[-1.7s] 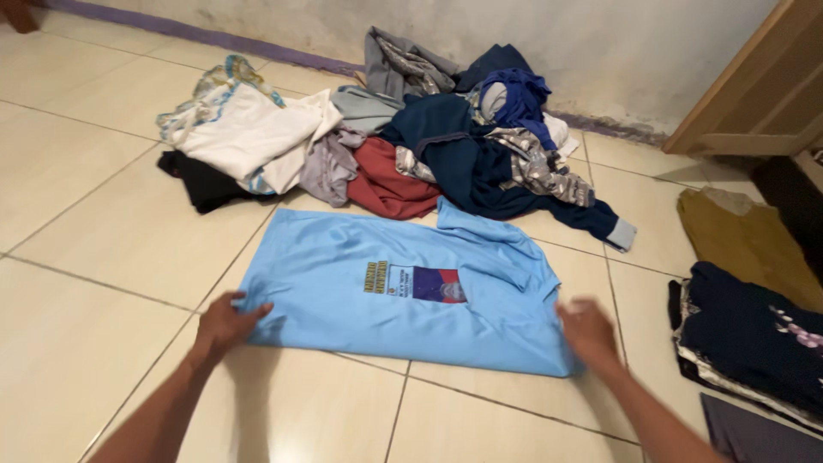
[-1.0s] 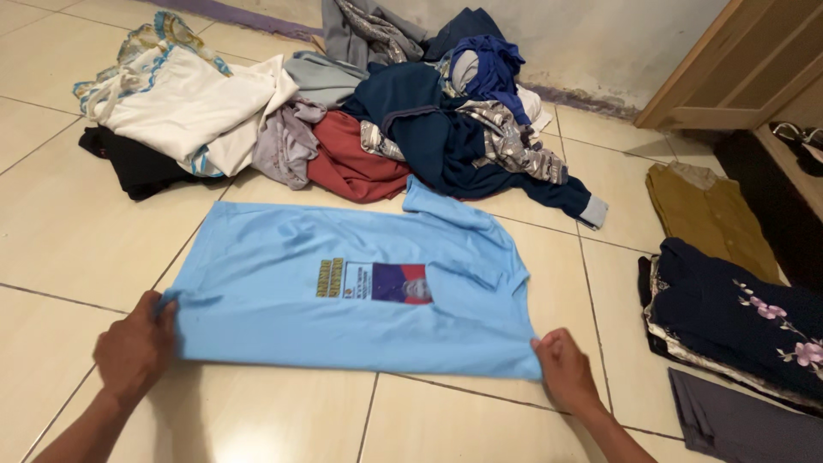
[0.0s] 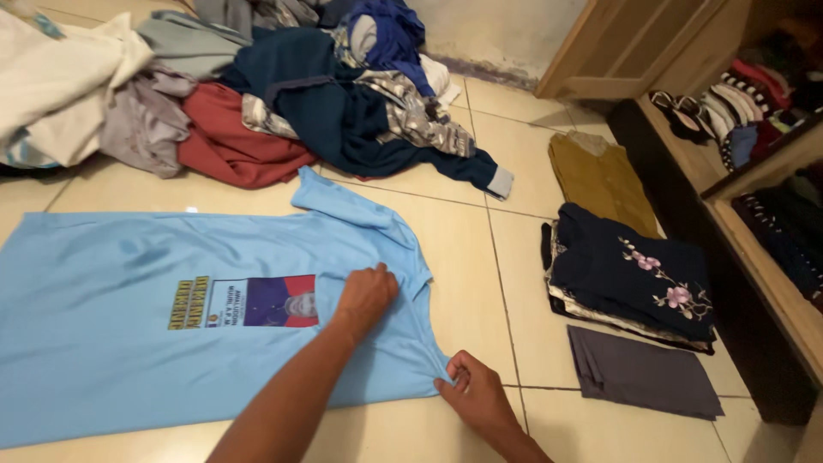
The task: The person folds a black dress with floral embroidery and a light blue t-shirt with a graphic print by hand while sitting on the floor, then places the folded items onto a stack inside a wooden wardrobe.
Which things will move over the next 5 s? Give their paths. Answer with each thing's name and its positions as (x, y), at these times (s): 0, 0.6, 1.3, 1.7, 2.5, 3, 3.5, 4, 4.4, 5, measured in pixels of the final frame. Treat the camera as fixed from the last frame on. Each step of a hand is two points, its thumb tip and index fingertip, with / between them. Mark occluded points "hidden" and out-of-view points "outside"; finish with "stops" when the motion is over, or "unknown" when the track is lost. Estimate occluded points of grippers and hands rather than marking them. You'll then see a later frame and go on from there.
light blue t-shirt with graphic print: (225, 315) (229, 316) (221, 322) (224, 322) (248, 328) (245, 322) stops
left hand: (384, 288)/(386, 285) (397, 291)/(393, 252) (400, 425)/(407, 369) (399, 419)/(400, 358) (77, 382)/(47, 339) outside/(9, 362) (47, 282)/(15, 286) (56, 239)/(34, 250) (75, 223)/(40, 211) (140, 278)/(125, 247)
right hand: (437, 385)/(453, 382) (455, 362)/(456, 368) (464, 323)/(466, 324) (451, 393)/(462, 389) (367, 387)/(372, 340) (375, 383)/(378, 340) (382, 383)/(386, 343) (386, 371)/(391, 338) (388, 357)/(385, 339) (388, 356)/(385, 337)

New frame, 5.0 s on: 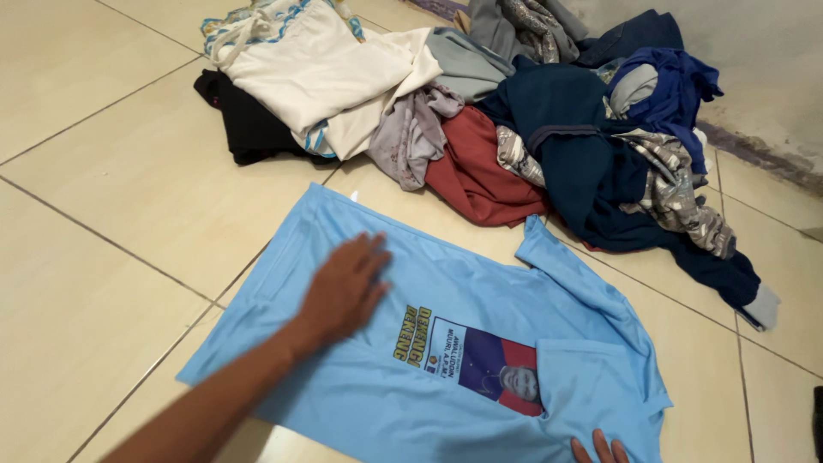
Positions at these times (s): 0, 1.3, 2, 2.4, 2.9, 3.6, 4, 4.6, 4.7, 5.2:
light blue t-shirt with graphic print: (445, 351) (440, 362) (440, 364) (441, 353) (442, 361) (450, 365) (451, 371) (441, 363) (440, 359) (441, 355)
left hand: (383, 282)/(381, 248) (247, 336)/(238, 314) (256, 330)/(245, 306) (264, 325)/(254, 296) (263, 324)/(248, 278) (271, 342)/(274, 314) (265, 338)/(266, 318) (253, 318)/(271, 300) (253, 316)/(264, 306) (451, 382)/(441, 360)
right hand: (556, 447)/(558, 423) outside/(567, 436) outside/(573, 445) outside/(567, 431) (472, 399)/(488, 368) (476, 408)/(493, 408) (473, 451)/(498, 419) (594, 379)/(593, 340) (586, 377)/(592, 349) (589, 369)/(610, 358)

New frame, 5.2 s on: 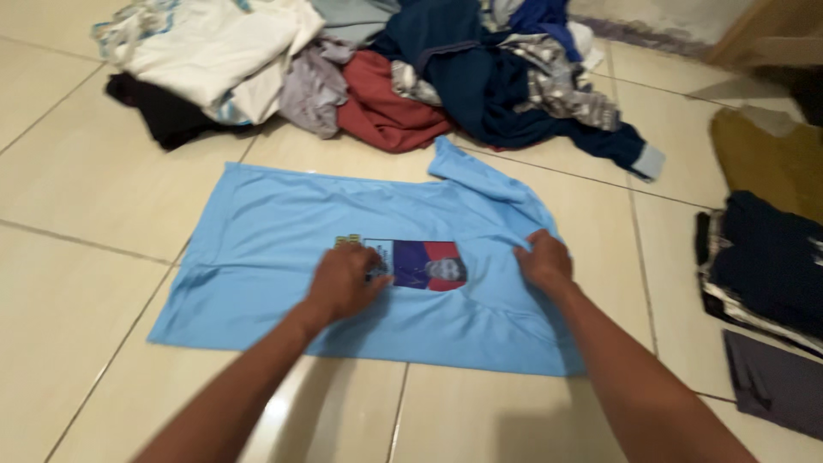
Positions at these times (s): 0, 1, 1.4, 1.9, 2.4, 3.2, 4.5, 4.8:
light blue t-shirt with graphic print: (379, 269) (379, 265) (377, 265) (384, 270) (386, 274) (391, 290) (397, 291) (398, 294)
left hand: (383, 282)/(373, 267) (445, 321)/(445, 275) (345, 296)/(332, 260) (233, 289)/(228, 273) (234, 315)/(219, 280) (239, 349)/(231, 320) (220, 307)/(195, 309) (244, 323)/(224, 296)
right hand: (513, 251)/(531, 239) (509, 295)/(521, 261) (504, 338)/(512, 297) (514, 343)/(518, 302) (516, 348)/(523, 301) (524, 371)/(531, 298) (423, 354)/(421, 307) (423, 360)/(421, 312)

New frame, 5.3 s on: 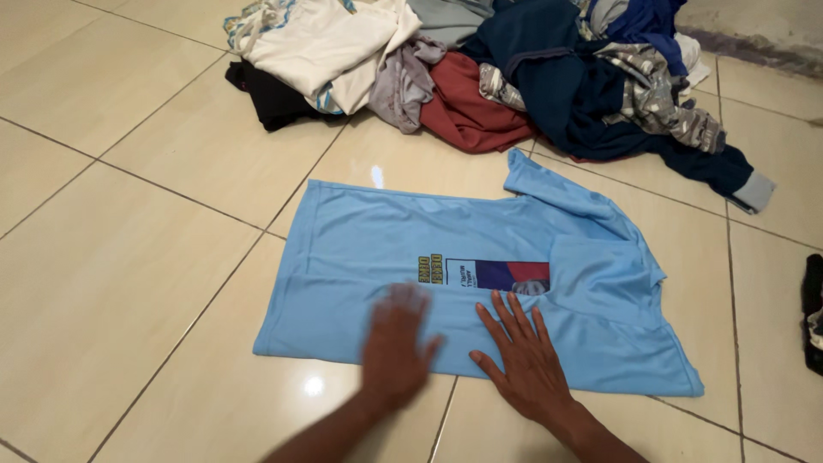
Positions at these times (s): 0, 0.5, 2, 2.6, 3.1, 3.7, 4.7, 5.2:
light blue t-shirt with graphic print: (465, 283) (465, 280) (451, 276) (447, 272) (455, 275) (452, 273) (443, 275) (455, 274)
left hand: (438, 336)/(419, 291) (304, 354)/(305, 303) (402, 275)/(398, 251) (634, 270)/(638, 267) (548, 299)/(550, 296) (503, 337)/(515, 330) (501, 268)/(488, 262) (550, 334)/(546, 285)
right hand: (475, 353)/(481, 304) (469, 369)/(475, 313) (624, 337)/(650, 303) (633, 337)/(663, 316) (637, 345)/(660, 321) (666, 366)/(665, 357) (567, 317)/(576, 312) (548, 336)/(560, 293)

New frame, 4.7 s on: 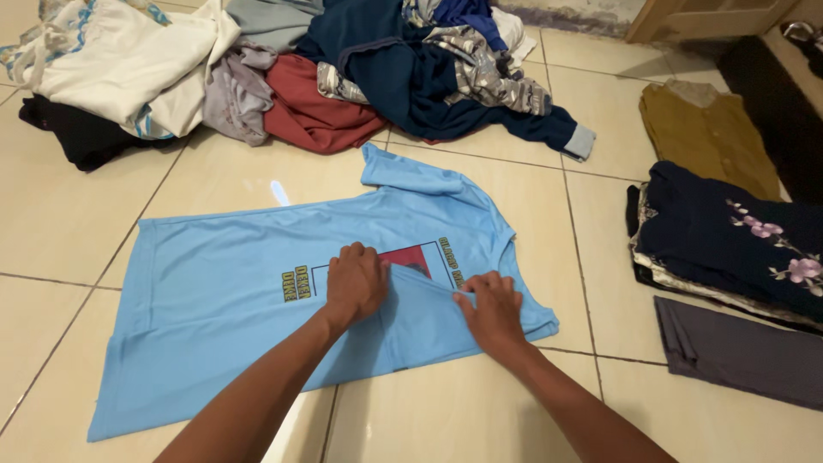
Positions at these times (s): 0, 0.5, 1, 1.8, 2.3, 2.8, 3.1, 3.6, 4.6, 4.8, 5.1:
light blue t-shirt with graphic print: (331, 288) (334, 287) (334, 285) (338, 288) (338, 286) (336, 284) (328, 294) (332, 323) stops
left hand: (387, 267)/(375, 264) (436, 322)/(425, 275) (435, 325)/(420, 276) (393, 303)/(374, 259) (185, 226)/(180, 182) (157, 226)/(160, 214) (139, 240)/(141, 234) (120, 364)/(141, 341) (160, 299)/(146, 278) (204, 353)/(200, 309) (183, 357)/(203, 326)
right hand: (457, 299)/(466, 292) (438, 324)/(439, 280) (494, 328)/(514, 285) (426, 299)/(439, 264) (369, 181)/(375, 160) (485, 132)/(474, 137) (530, 165)/(514, 167) (511, 313)/(529, 339) (513, 234)/(514, 263) (490, 268)/(508, 297) (505, 279)/(508, 299)

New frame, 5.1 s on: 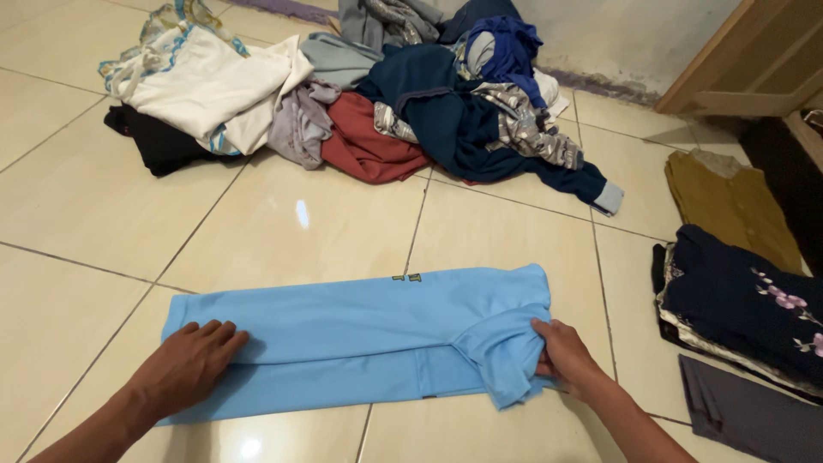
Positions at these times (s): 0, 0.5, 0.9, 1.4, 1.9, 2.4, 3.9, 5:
left hand: (222, 360)/(243, 332) (193, 358)/(223, 330) (270, 377)/(293, 347) (442, 387)/(463, 354) (454, 399)/(475, 368) (486, 418)/(491, 391) (513, 316)/(509, 282) (382, 323)/(364, 284)
right hand: (533, 319)/(534, 339) (538, 362)/(554, 364) (499, 424)/(498, 389) (523, 406)/(521, 399) (551, 421)/(552, 390) (530, 412)/(538, 393) (542, 342)/(541, 322) (449, 326)/(456, 289)

